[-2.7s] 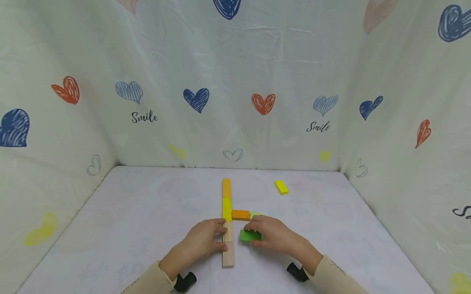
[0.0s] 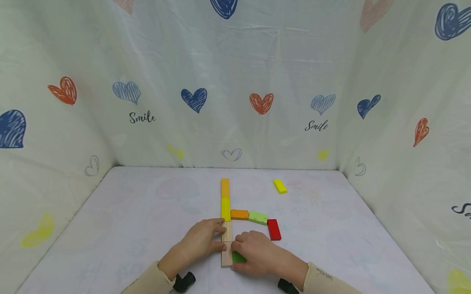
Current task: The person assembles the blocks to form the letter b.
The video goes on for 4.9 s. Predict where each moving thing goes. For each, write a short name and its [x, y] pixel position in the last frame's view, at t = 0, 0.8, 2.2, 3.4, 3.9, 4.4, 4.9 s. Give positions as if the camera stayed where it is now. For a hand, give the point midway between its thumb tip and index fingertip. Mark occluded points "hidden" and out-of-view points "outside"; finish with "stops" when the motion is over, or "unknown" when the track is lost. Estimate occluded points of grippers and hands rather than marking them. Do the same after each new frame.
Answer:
right hand: [229, 265] [236, 266] [239, 264] [237, 265] [240, 250] [253, 222] [265, 205]

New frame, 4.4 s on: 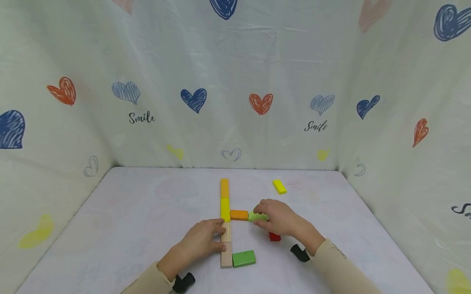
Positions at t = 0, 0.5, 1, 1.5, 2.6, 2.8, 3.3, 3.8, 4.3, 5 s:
yellow block: [280, 187] [280, 187] [278, 188] [279, 186] [276, 190] [275, 191] [274, 190] [273, 191] [273, 191] [274, 196]
right hand: [252, 222] [265, 205] [271, 194] [275, 191] [276, 194] [274, 195] [273, 193] [272, 193] [272, 193] [272, 198]

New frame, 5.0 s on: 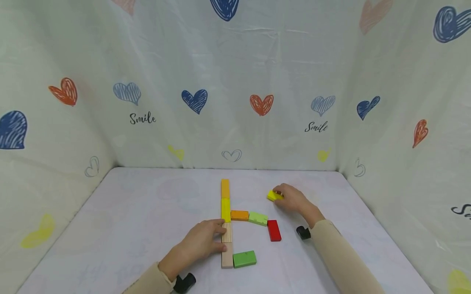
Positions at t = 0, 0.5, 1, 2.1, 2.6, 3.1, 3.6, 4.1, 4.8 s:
yellow block: [274, 196] [274, 203] [271, 217] [265, 246] [264, 250] stops
right hand: [273, 198] [271, 206] [267, 220] [260, 251] [259, 255] [259, 256] [256, 260] stops

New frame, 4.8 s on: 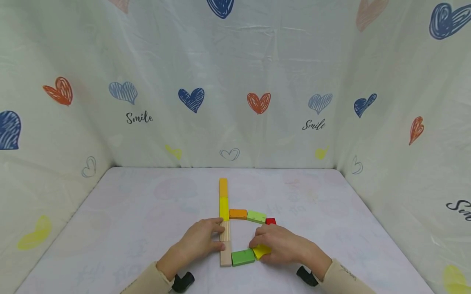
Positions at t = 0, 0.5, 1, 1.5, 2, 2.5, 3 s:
right hand: [253, 259] [264, 233] [269, 228] [269, 231] [268, 233] [269, 227] unknown

